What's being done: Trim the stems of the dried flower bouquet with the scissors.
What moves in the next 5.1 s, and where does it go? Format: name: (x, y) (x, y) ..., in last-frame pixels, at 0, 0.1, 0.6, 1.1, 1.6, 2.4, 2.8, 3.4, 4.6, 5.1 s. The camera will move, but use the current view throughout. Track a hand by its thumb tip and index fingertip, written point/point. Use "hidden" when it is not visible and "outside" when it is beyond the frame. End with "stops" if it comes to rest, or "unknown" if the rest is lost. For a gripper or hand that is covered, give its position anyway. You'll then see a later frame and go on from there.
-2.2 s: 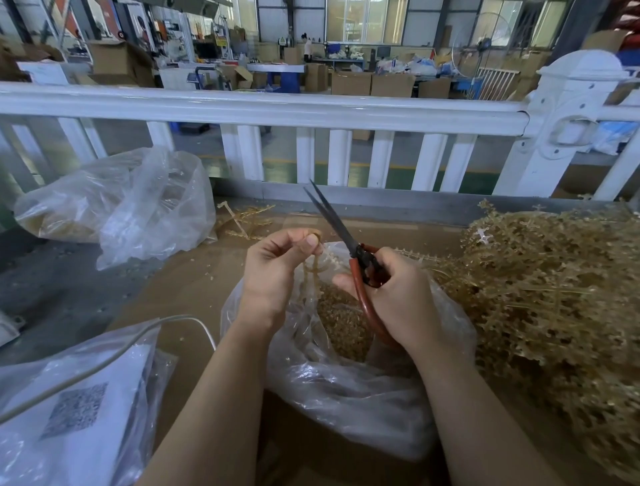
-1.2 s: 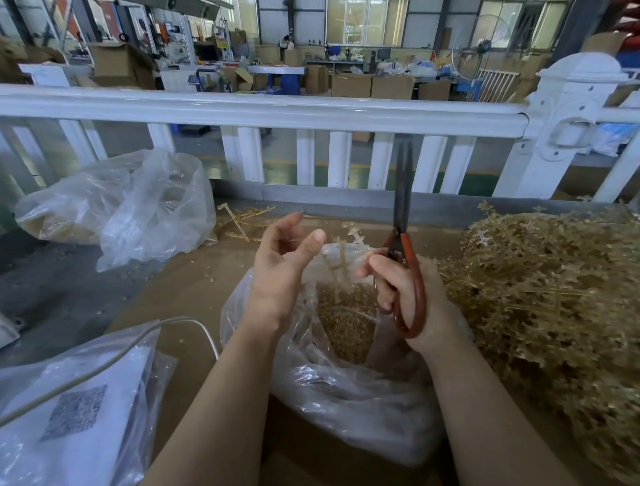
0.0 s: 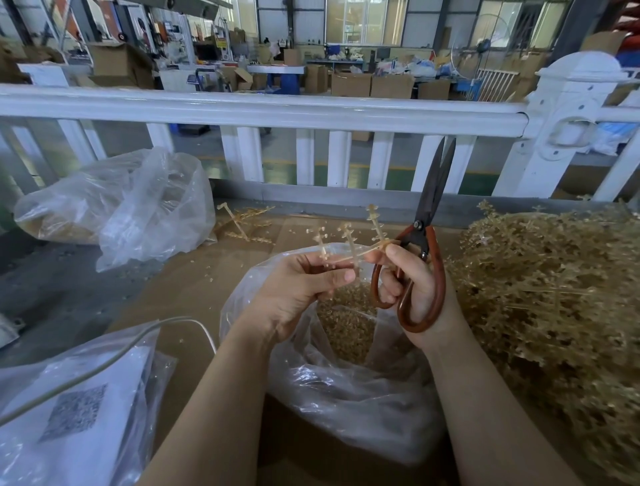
red-handled scissors: (420, 236) (420, 236) (396, 234) (356, 258) (354, 263) (355, 262) (355, 262) (359, 257) (370, 248) (363, 255)
small golden flower sprig: (350, 243) (349, 244) (299, 223) (298, 224) (296, 217) (296, 218) (296, 218) (321, 237) (331, 241) (320, 223)
left hand: (355, 281)/(357, 267) (355, 279)/(358, 266) (313, 238)/(311, 238) (316, 247)/(312, 235) (313, 245)/(309, 232) (321, 245)/(312, 231) (320, 245)/(308, 232) (347, 266)/(336, 249) (342, 257)/(344, 259) (322, 243)/(328, 248)
right hand: (386, 247)/(367, 254) (388, 247)/(370, 254) (371, 249)/(367, 253) (329, 279)/(360, 268) (327, 288)/(359, 266) (331, 285)/(360, 268) (328, 288)/(359, 271) (340, 272)/(346, 265) (348, 265)/(354, 268) (338, 278)/(365, 261)

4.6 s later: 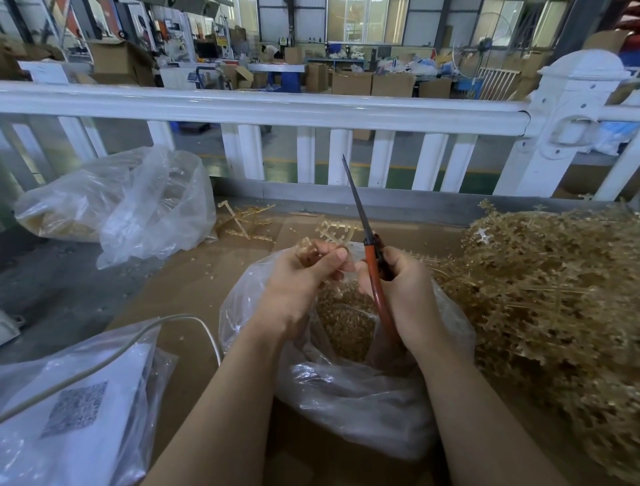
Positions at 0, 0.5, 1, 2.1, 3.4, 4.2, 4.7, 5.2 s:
red-handled scissors: (372, 246) (365, 253) (358, 258) stops
small golden flower sprig: (333, 238) (322, 221) (309, 221) (304, 217) (304, 219) (302, 216) stops
left hand: (344, 255)/(346, 257) (324, 241)/(330, 246) (321, 238)/(330, 247) (314, 236)/(321, 236) (313, 242)/(316, 248) (313, 238)/(316, 240) stops
right hand: (350, 263)/(356, 266) (340, 276)/(366, 259) (331, 284)/(363, 263) (338, 273)/(371, 268) (337, 277)/(371, 269) (342, 271)/(373, 269) stops

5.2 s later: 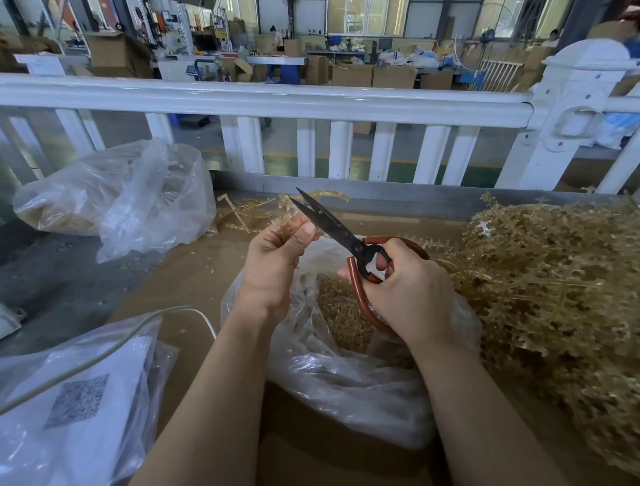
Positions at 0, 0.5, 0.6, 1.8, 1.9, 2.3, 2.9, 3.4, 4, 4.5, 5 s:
red-handled scissors: (360, 251) (374, 238) (382, 237) (363, 256) (363, 256) (364, 254) (362, 255) (362, 256) (372, 247) (369, 246) (381, 240)
small golden flower sprig: (302, 205) (346, 224) (354, 225) (313, 221) (313, 221) (315, 218) (316, 220) (316, 221) (343, 247) (344, 251) (352, 237)
left hand: (312, 228)/(316, 232) (345, 255)/(346, 241) (350, 256)/(352, 244) (318, 236)/(326, 234) (318, 235)/(326, 233) (317, 232)/(325, 231) (318, 232)/(325, 230) (318, 230)/(325, 229) (343, 251)/(339, 237) (345, 245)/(343, 244) (342, 241)/(354, 244)
right hand: (341, 262)/(376, 265) (355, 253)/(359, 254) (362, 252)/(365, 248) (340, 276)/(366, 257) (341, 275)/(368, 258) (342, 269)/(373, 262) (341, 270)/(369, 259) (340, 273)/(367, 259) (352, 260)/(357, 256) (351, 262)/(355, 257) (357, 256)/(363, 259)

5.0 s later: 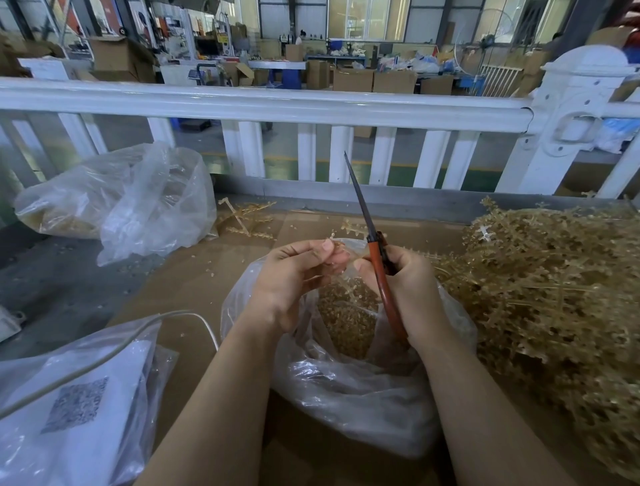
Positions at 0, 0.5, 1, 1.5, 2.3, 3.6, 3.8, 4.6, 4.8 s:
red-handled scissors: (375, 246) (358, 253) (351, 260) (354, 259) (351, 260) (350, 258) (351, 260) (345, 261) (351, 256)
small golden flower sprig: (346, 243) (324, 246) (316, 237) (318, 236) (316, 237) (321, 237) (324, 237) (321, 228) (322, 231)
left hand: (335, 246)/(348, 250) (319, 240)/(325, 243) (308, 238)/(319, 235) (314, 242)/(326, 236) (315, 240)/(324, 237) (313, 237)/(319, 242) (312, 238)/(315, 246) (300, 235)/(307, 234) (310, 229)/(309, 231)
right hand: (351, 261)/(357, 264) (331, 277)/(352, 261) (328, 281)/(355, 257) (332, 280)/(356, 261) (329, 283)/(355, 261) (327, 281)/(353, 261) (333, 276)/(349, 277) (323, 288)/(336, 274) (330, 281)/(340, 269)

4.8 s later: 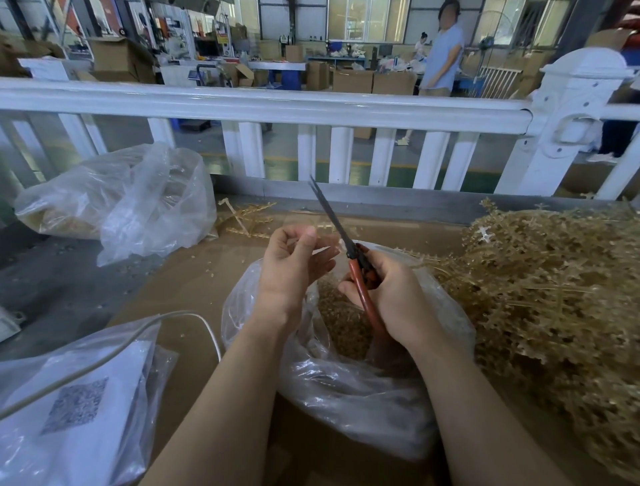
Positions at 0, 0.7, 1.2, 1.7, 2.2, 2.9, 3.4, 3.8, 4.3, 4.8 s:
red-handled scissors: (354, 257) (381, 240) (356, 256) (353, 260) (353, 260) (353, 260) (355, 259) (355, 259) (372, 246) (366, 250)
small golden flower sprig: (326, 231) (337, 230) (307, 208) (288, 214) (287, 213) (287, 211) (292, 208) (293, 209) (329, 229) (329, 238)
left hand: (314, 230)/(312, 232) (345, 258)/(347, 256) (320, 242)/(324, 234) (315, 245)/(319, 236) (322, 244)/(324, 237) (317, 243)/(318, 234) (318, 247)/(318, 239) (320, 248)/(320, 238) (348, 266)/(349, 258) (340, 252)/(342, 255)
right hand: (334, 281)/(344, 269) (352, 265)/(365, 260) (331, 280)/(355, 263) (329, 283)/(355, 261) (332, 284)/(355, 261) (330, 280)/(357, 267) (333, 278)/(358, 263) (332, 281)/(357, 266) (352, 260)/(358, 267) (349, 264)/(355, 269)

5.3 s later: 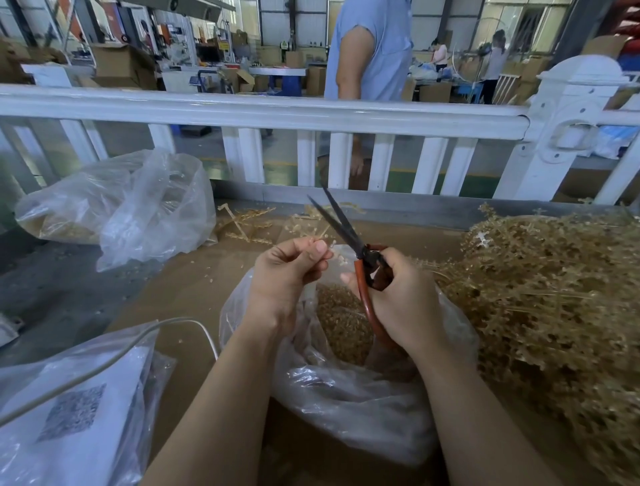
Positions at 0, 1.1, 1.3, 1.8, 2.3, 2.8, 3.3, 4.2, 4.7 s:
red-handled scissors: (364, 256) (355, 264) (355, 264) (355, 265) (356, 263) (355, 264) (354, 265) (364, 257) (369, 254)
small golden flower sprig: (320, 222) (312, 224) (312, 224) (312, 224) (313, 223) (314, 225) (314, 226) (322, 235) (330, 243)
left hand: (326, 246)/(327, 250) (312, 243)/(327, 246) (311, 243)/(325, 247) (310, 242)/(319, 249) (313, 243)/(324, 251) (312, 241)/(326, 247) (311, 243)/(323, 249) (322, 252)/(329, 252) (329, 258)/(335, 253)
right hand: (341, 273)/(360, 265) (331, 284)/(361, 267) (332, 283)/(359, 269) (335, 280)/(362, 272) (335, 279)/(365, 274) (336, 277)/(365, 273) (340, 276)/(363, 274) (346, 265)/(355, 276) (346, 265)/(351, 277)

